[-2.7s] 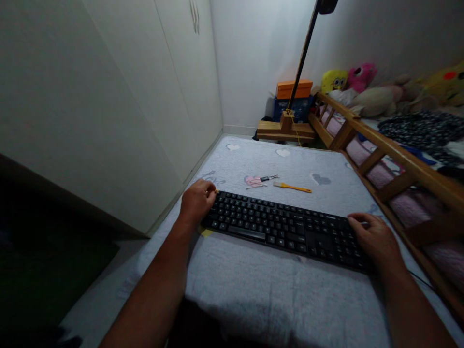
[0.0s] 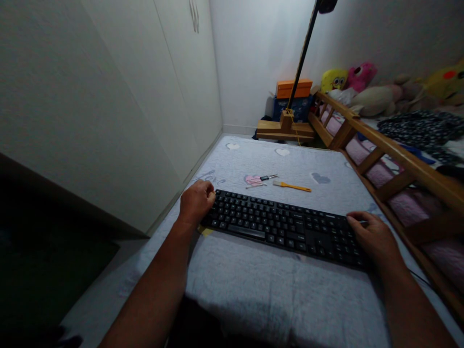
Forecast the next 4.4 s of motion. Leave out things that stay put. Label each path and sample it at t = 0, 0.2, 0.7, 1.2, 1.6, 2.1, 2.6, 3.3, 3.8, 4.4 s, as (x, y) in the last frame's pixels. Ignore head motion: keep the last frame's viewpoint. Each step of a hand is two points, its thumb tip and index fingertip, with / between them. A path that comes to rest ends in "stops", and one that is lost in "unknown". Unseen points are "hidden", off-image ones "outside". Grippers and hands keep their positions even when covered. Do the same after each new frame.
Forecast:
small orange cleaning tool: (214, 193) (229, 197) (235, 201) (233, 199) (233, 200) (233, 201) stops
left hand: (211, 193)/(213, 194) (225, 197)/(229, 199) (230, 201)/(233, 203) (230, 200)/(232, 202) (230, 200)/(232, 202) (229, 202)/(232, 204) stops

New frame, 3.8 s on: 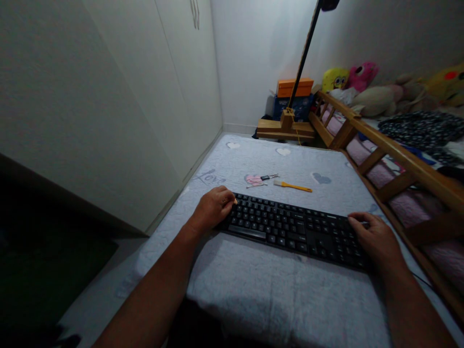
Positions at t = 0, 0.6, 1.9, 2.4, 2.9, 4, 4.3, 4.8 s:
small orange cleaning tool: (235, 201) (237, 203) (229, 195) (233, 192) (238, 200) (237, 199) (239, 203) (229, 200)
left hand: (230, 202)/(233, 205) (231, 203)/(236, 206) (226, 195)/(227, 198) (229, 193)/(231, 196) (233, 200)/(237, 203) (232, 199)/(236, 202) (236, 202)/(239, 206) (225, 198)/(229, 201)

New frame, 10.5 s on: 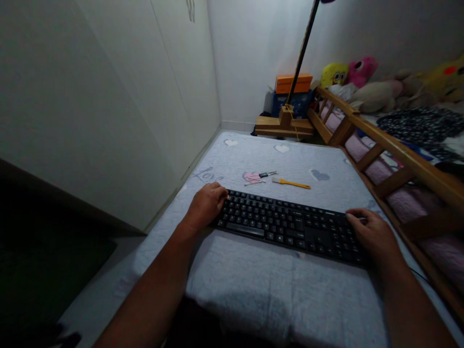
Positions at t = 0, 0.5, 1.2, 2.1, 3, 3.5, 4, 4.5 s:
small orange cleaning tool: (227, 197) (222, 195) (217, 195) (237, 202) (223, 195) (219, 195) (225, 197) (231, 200)
left hand: (223, 197)/(227, 200) (218, 195)/(223, 198) (214, 193)/(218, 196) (234, 202)/(237, 206) (220, 194)/(224, 198) (216, 193)/(220, 196) (211, 192)/(216, 194) (226, 199)/(230, 202)

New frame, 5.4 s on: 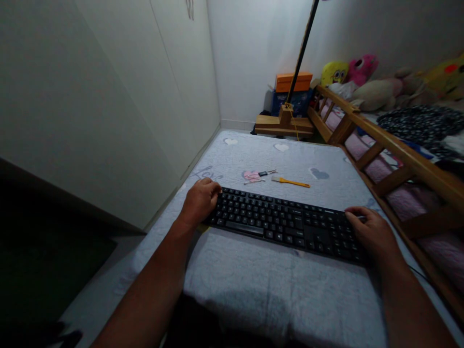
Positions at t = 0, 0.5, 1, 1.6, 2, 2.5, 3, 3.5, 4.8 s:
small orange cleaning tool: (219, 194) (229, 199) (226, 198) stops
left hand: (216, 192)/(221, 194) (224, 200)/(229, 202) (221, 199)/(227, 201) (218, 198)/(222, 199) stops

